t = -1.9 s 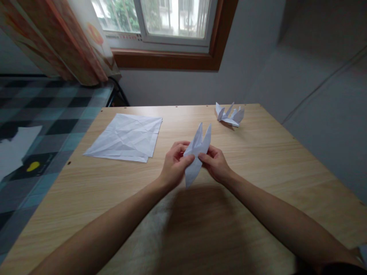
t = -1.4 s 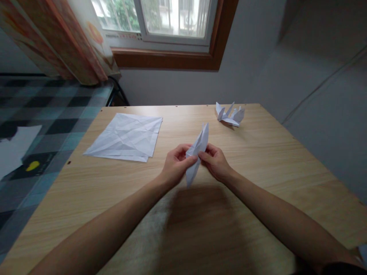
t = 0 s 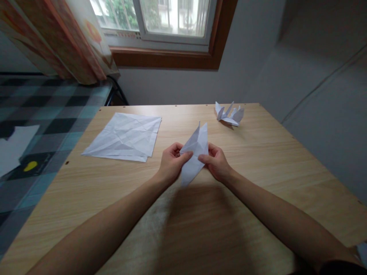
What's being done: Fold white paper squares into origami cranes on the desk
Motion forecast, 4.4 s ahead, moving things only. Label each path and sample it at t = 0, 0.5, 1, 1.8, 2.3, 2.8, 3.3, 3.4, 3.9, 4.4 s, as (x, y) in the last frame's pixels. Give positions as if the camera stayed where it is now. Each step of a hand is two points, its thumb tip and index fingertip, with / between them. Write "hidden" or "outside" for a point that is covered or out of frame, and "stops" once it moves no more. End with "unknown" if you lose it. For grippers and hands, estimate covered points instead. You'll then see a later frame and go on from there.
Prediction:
left hand: (195, 153)/(185, 154) (191, 150)/(184, 150) (179, 148)/(184, 149) (189, 158)/(190, 153) (190, 159)/(192, 154) (189, 161)/(196, 153) (199, 168)/(193, 156) (197, 168)/(193, 155) (191, 161)/(195, 151) (199, 172)/(195, 150)
right hand: (198, 157)/(202, 152) (197, 154)/(206, 143) (205, 150)/(203, 153) (200, 150)/(197, 147) (194, 149)/(197, 143) (204, 151)/(203, 148) (206, 153)/(200, 144) (206, 153)/(201, 142) (204, 152)/(201, 150) (203, 157)/(196, 150)

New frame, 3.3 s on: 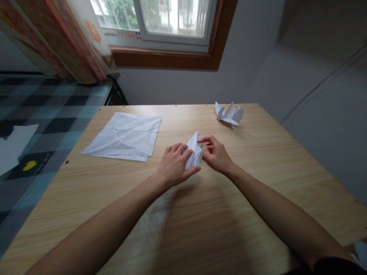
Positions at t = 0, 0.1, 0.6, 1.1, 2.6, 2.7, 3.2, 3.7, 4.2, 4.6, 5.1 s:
left hand: (199, 168)/(193, 155) (197, 167)/(193, 155) (191, 160)/(195, 151) (199, 171)/(195, 150) (192, 153)/(185, 142) (193, 154)/(187, 145) (193, 153)/(184, 143) (191, 151)/(183, 140) (187, 152)/(188, 144) (191, 157)/(190, 144) (194, 156)/(193, 148)
right hand: (206, 153)/(200, 144) (206, 152)/(201, 142) (204, 152)/(201, 150) (203, 157)/(196, 150) (199, 150)/(203, 142) (196, 155)/(202, 144) (199, 152)/(203, 145) (200, 151)/(201, 150) (201, 149)/(199, 150) (203, 147)/(205, 149) (212, 143)/(210, 147)

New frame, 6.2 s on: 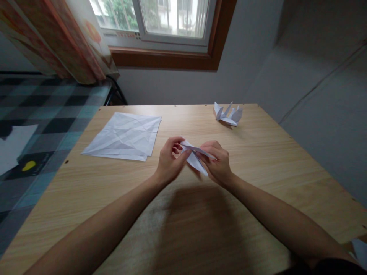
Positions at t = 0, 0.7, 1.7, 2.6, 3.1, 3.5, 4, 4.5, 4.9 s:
white creased origami paper: (193, 155) (190, 152) (190, 151) (193, 148) (192, 150) (191, 149) (190, 148) (194, 151) (194, 153)
left hand: (189, 151)/(184, 142) (193, 157)/(177, 131) (193, 157)/(183, 133) (185, 147)/(183, 144) (197, 156)/(190, 145) unknown
right hand: (198, 152)/(197, 153) (196, 157)/(188, 156) (199, 151)/(197, 154) (206, 148)/(209, 146) (201, 157)/(200, 158) (202, 154)/(199, 153) (196, 153)/(200, 151) (190, 166)/(193, 151) (198, 149)/(202, 149)

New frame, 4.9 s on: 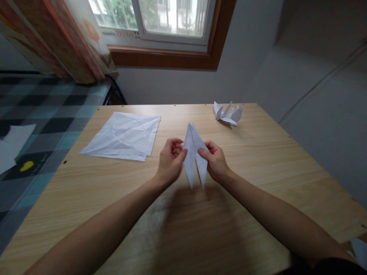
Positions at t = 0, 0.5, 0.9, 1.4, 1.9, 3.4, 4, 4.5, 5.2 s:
white creased origami paper: (194, 153) (193, 155) (193, 155) (185, 148) (189, 142) (199, 159) (186, 157) (184, 156) (183, 154)
left hand: (187, 151)/(183, 143) (184, 151)/(186, 143) (174, 146)/(176, 144) (174, 139)/(172, 145) (182, 141)/(174, 143) (189, 162)/(197, 158) (184, 147)/(174, 142) (183, 151)/(175, 147) (178, 151)/(174, 147)
right hand: (198, 149)/(201, 149) (200, 148)/(206, 146) (207, 145)/(208, 142) (199, 149)/(199, 142) unknown

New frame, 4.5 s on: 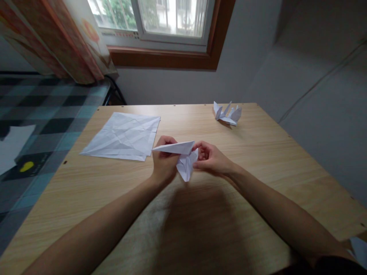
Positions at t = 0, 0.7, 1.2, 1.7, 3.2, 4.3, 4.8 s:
white creased origami paper: (183, 156) (183, 154) (186, 144) (189, 148) (191, 161) (195, 165) (189, 186)
left hand: (182, 150)/(175, 147) (178, 151)/(174, 147) (170, 142)/(164, 136) (169, 142)/(166, 136) (193, 170)/(188, 145) (191, 176)/(194, 152) (187, 152)/(190, 141)
right hand: (192, 168)/(192, 152) (190, 164)/(193, 166) (212, 146)/(210, 149) (214, 142)/(211, 148) (200, 177)/(200, 147) (211, 155)/(211, 142) (213, 172)/(205, 158)

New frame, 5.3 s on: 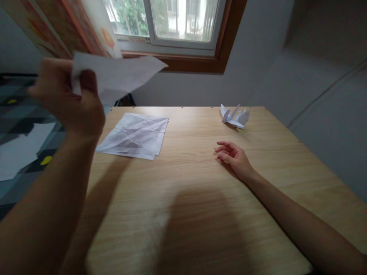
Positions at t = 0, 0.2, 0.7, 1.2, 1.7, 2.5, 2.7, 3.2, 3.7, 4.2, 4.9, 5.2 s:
white creased origami paper: (115, 76) (139, 109) (149, 134) (145, 133) stops
white paper crane: (231, 118) (231, 118) (231, 118) (231, 117) (196, 137) (201, 149) (200, 147) (204, 148) (203, 147) (200, 147) (200, 143) (200, 143)
left hand: (93, 77)/(84, 73) (147, 133)/(147, 132) (162, 137)/(159, 125) (160, 139)/(154, 127) (199, 153)/(186, 129) (199, 155)/(195, 144) (197, 154)/(192, 152) (206, 166)/(202, 155) (203, 163)/(201, 154) (200, 156)/(193, 154) (198, 156)/(193, 145) (198, 156)/(191, 150)
right hand: (219, 154)/(218, 145) (217, 156)/(218, 146) (217, 154)/(217, 145) (232, 135)/(230, 127) (206, 151)/(198, 144) (203, 153)/(201, 149) (202, 153)/(202, 154) (199, 161)/(205, 153) (203, 159)/(208, 154) (199, 160)/(207, 151) (202, 156)/(207, 147) (202, 156)/(204, 155)

